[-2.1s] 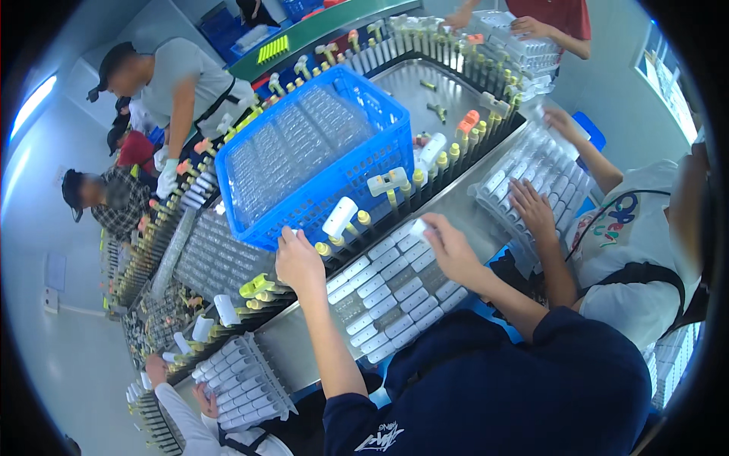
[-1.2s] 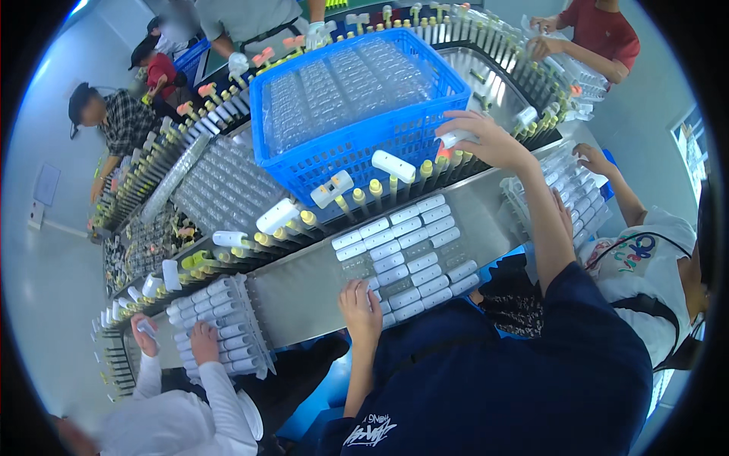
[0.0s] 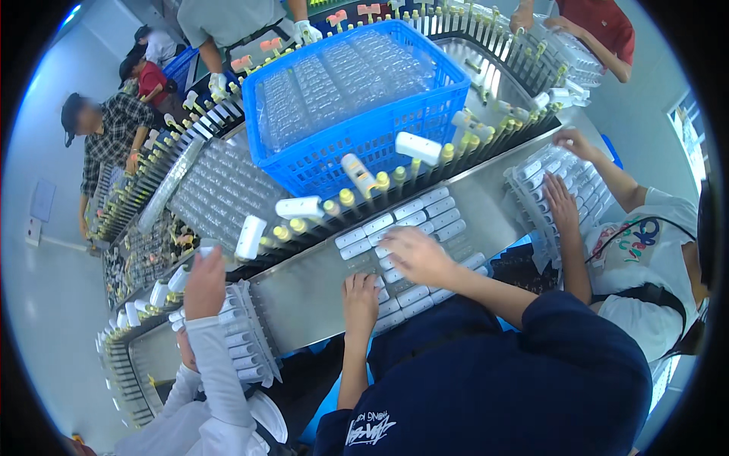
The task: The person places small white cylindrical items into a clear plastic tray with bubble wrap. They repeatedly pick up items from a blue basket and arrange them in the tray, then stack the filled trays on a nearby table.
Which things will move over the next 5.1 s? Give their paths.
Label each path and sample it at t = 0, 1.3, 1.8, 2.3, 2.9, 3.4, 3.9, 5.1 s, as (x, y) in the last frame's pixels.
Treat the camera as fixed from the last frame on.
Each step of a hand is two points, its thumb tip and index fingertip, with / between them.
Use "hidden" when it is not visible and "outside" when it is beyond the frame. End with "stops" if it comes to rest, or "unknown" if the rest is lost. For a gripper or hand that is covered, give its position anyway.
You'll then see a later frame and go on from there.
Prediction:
white cylindrical plastic shell: (375, 284) (314, 198) (251, 226) (182, 282) hidden hidden hidden hidden
white cylindrical plastic shell: (385, 249) (471, 187) (541, 141) (500, 98) (465, 138) stops
white cylindrical plastic shell: hidden (350, 239) (350, 239) (350, 239) (345, 238) (349, 244) (427, 159) (302, 207)
white cylindrical plastic shell: hidden hidden hidden hidden hidden (409, 234) (429, 228) (455, 216)
left hand: (379, 289)/(374, 276) (338, 217)/(315, 187) (277, 232)/(245, 216) (379, 287)/(370, 276) (374, 240)/(369, 227) (372, 246)/(368, 233) (423, 173)/(408, 165) (367, 243)/(358, 229)
right hand: (395, 257)/(384, 243) (470, 187)/(468, 176) (535, 133)/(536, 131) (490, 99)/(501, 93) (436, 220)/(433, 206) (410, 240)/(404, 229) (423, 229)/(422, 217) (458, 206)/(449, 204)

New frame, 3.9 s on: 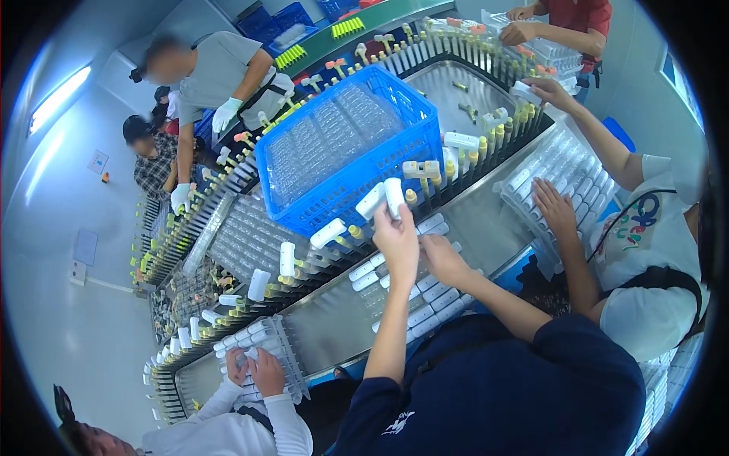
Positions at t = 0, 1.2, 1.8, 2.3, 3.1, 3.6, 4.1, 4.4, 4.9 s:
white cylindrical plastic shell: (394, 196) (296, 247) (296, 247) (296, 247) (296, 247) (296, 247) hidden hidden hidden
white cylindrical plastic shell: (424, 253) (446, 239) (455, 202) (458, 211) (397, 178) (338, 225) (298, 256) stops
white cylindrical plastic shell: hidden (352, 270) (367, 259) (333, 230) (248, 282) (248, 282) (248, 282) (248, 282) hidden
white cylindrical plastic shell: hidden hidden hidden (362, 282) (362, 282) (362, 281) (391, 251) (410, 183) (354, 220)
white cylindrical plastic shell: hidden hidden hidden hidden (441, 256) (445, 256) (448, 256) (445, 246) (452, 167)
left hand: (403, 206)/(392, 201) (379, 272)/(370, 261) (373, 266)/(363, 260) (343, 234)/(340, 220) (388, 302)/(379, 293) (377, 284)/(371, 274) (389, 265)/(381, 247) (406, 196)/(405, 176) (375, 234)/(358, 215)
right hand: (421, 255)/(419, 243) (451, 229)/(446, 229) (455, 203)/(452, 195) (457, 211)/(453, 202) (408, 185)/(390, 181) (371, 249)/(337, 237) (455, 258)/(450, 250) (454, 251)/(450, 240) (468, 174)/(460, 158)

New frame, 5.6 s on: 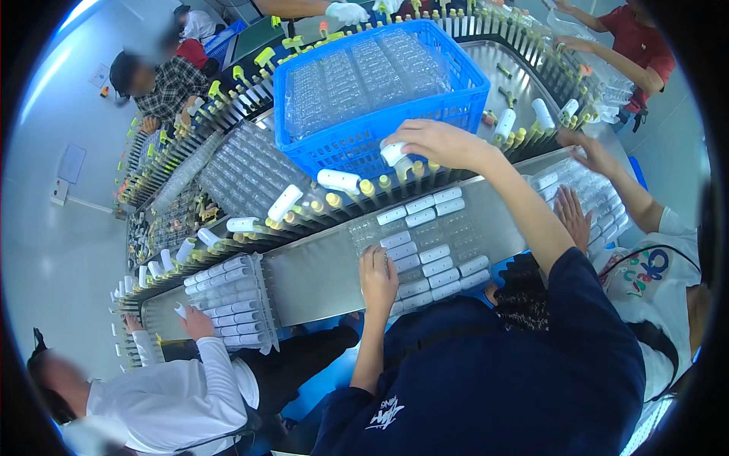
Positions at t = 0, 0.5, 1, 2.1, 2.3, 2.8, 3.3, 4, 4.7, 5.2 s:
white cylindrical plastic shell: (395, 153) (309, 203) (276, 207) (276, 207) (276, 207) (276, 207) hidden hidden hidden hidden
white cylindrical plastic shell: (374, 255) (325, 192) hidden (386, 181) (389, 174) (340, 172) (282, 206) (282, 206) (282, 206) hidden
white cylindrical plastic shell: hidden hidden hidden (384, 255) (389, 252) (453, 210) (374, 165) (275, 201) stops
white cylindrical plastic shell: hidden hidden hidden hidden hidden hidden hidden (394, 213) (410, 159) (392, 170)
white cylindrical plastic shell: hidden hidden hidden hidden hidden hidden hidden hidden (447, 207) (504, 202)
left hand: (389, 260)/(383, 248) (342, 190)/(320, 176) (342, 243)/(323, 236) (391, 189)/(376, 168) (392, 174)/(376, 163) (347, 180)/(327, 165) (376, 256)/(369, 245) (401, 216)/(396, 207) (415, 166)/(404, 154) (388, 178)/(394, 159)
right hand: (402, 152)/(386, 144) (335, 179)/(321, 174) (337, 219)/(323, 211) (405, 257)/(401, 248) (405, 256)/(402, 246) (453, 208)/(448, 198) (400, 156)/(407, 149) (431, 226)/(424, 213) (450, 216)/(448, 204) (491, 219)/(491, 205)

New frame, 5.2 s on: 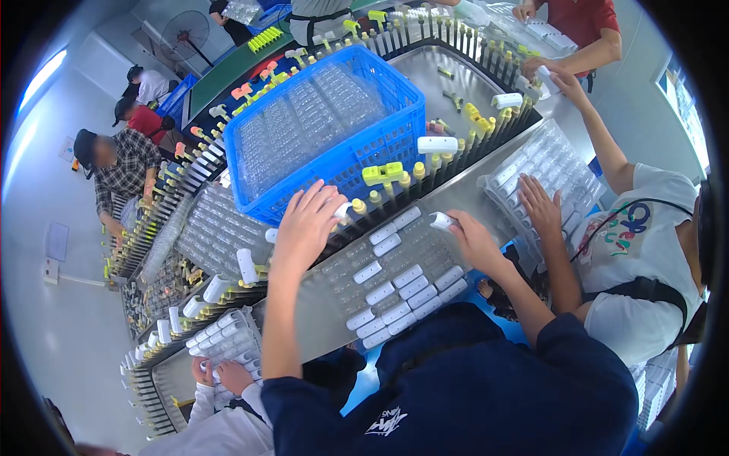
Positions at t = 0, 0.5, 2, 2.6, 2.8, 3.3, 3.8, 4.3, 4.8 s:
white cylindrical plastic shell: (341, 210) (282, 222) hidden hidden hidden hidden hidden hidden hidden
white cylindrical plastic shell: (442, 221) (429, 222) (218, 293) (218, 293) (218, 293) hidden hidden hidden hidden
white cylindrical plastic shell: hidden hidden (360, 303) (298, 225) (278, 226) (236, 260) (205, 300) hidden hidden
white cylindrical plastic shell: hidden hidden hidden (395, 282) (398, 280) (391, 279) (275, 260) (212, 301) (212, 301)
left hand: (339, 217)/(340, 199) (293, 227)/(277, 220) (381, 298)/(376, 288) (300, 235)/(292, 234) (286, 231)/(281, 238) (236, 266)/(240, 276) (305, 314)/(286, 308) (375, 332)/(369, 321) (381, 345)/(376, 329)
right hand: (451, 228)/(449, 215) (442, 231)/(438, 217) (369, 292)/(359, 280) (411, 295)/(405, 286) (408, 294)/(403, 284) (404, 279)/(403, 263) (326, 225)/(305, 218) (343, 293)/(329, 280) (417, 322)/(406, 312)

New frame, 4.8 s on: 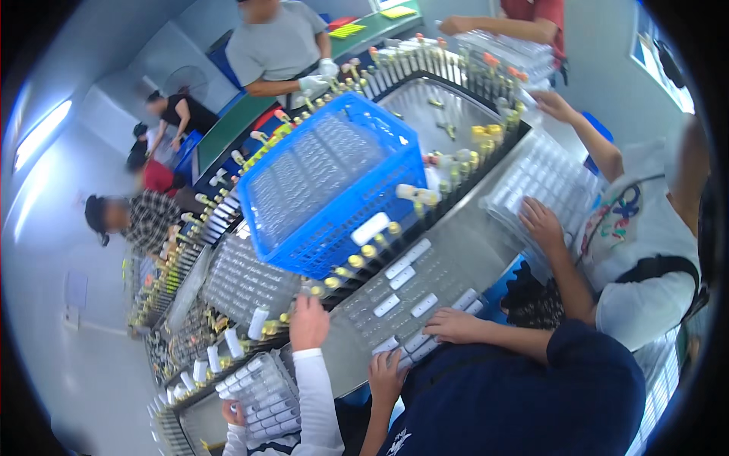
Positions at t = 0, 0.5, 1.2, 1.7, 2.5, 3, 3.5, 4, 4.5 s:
white cylindrical plastic shell: (385, 347) (388, 348) (359, 311) (339, 239) (315, 276) stops
white cylindrical plastic shell: (433, 328) (437, 329) (344, 246) (306, 278) (306, 278) (306, 278) (306, 278) hidden hidden
white cylindrical plastic shell: hidden hidden hidden (438, 319) (437, 324) (439, 313) (440, 306) (427, 237) (344, 251)
white cylindrical plastic shell: hidden hidden hidden (391, 341) (387, 347) (377, 337) (301, 275) (270, 311) (270, 311)
left hand: (408, 368)/(401, 354) (410, 366)/(404, 352) (369, 308)/(350, 297) (345, 233)/(333, 239) (408, 357)/(402, 349) (377, 340)/(367, 331) (295, 268)/(294, 274) (322, 336)/(303, 331) (397, 359)/(393, 349)
right hand: (440, 342)/(428, 334) (443, 330)/(432, 321) (367, 274)/(346, 254) (435, 315)/(429, 310) (448, 326)/(436, 316) (451, 315)/(444, 304) (450, 312)/(446, 299) (435, 251)/(428, 229) (359, 271)/(342, 248)

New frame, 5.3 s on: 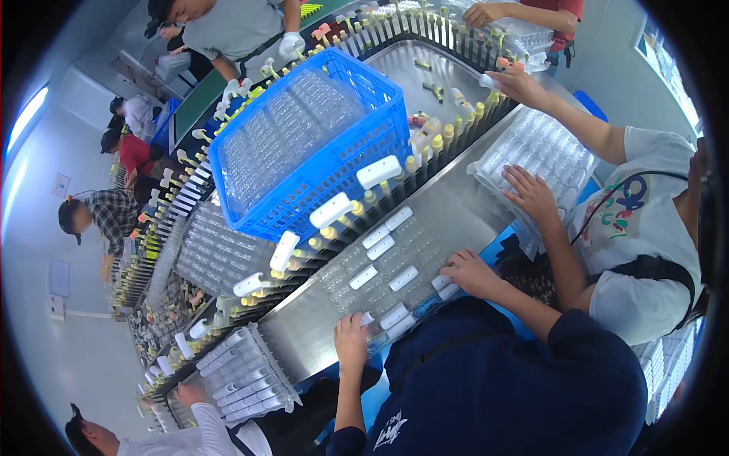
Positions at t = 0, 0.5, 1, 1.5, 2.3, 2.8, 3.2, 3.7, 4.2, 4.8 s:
white cylindrical plastic shell: (364, 319) (367, 319) (346, 342) (385, 230) (333, 207) (280, 252) (280, 252) (280, 252) (280, 252) hidden
white cylindrical plastic shell: (442, 280) (393, 169) (320, 222) (320, 222) hidden hidden hidden hidden hidden hidden
white cylindrical plastic shell: (450, 291) (450, 291) (448, 291) (447, 291) (446, 271) (472, 133) (436, 146) (382, 169) stops
white cylindrical plastic shell: (393, 316) (393, 316) (393, 316) (393, 316) (393, 316) (393, 316) (391, 317) (397, 315) (396, 313) (341, 183)
white cylindrical plastic shell: (403, 278) (403, 278) (403, 278) (403, 278) (403, 278) (403, 278) (403, 278) (403, 278) (397, 281) (433, 236)
left hand: (366, 327)/(360, 316) (371, 324)/(358, 314) (352, 344)/(337, 333) (382, 249)/(376, 223) (345, 223)/(331, 196) (382, 328)/(375, 320) (380, 328)/(375, 322) (401, 331)/(394, 318) (397, 323)/(385, 307) (349, 184)/(338, 188)
right hand: (452, 281)/(444, 273) (396, 182)/(402, 160) (361, 267)/(348, 237) (449, 294)/(442, 284) (443, 278)/(440, 266) (478, 114)/(476, 118) (402, 121)/(413, 114) (396, 237)/(391, 229) (403, 287)/(396, 276) (437, 243)/(438, 228)

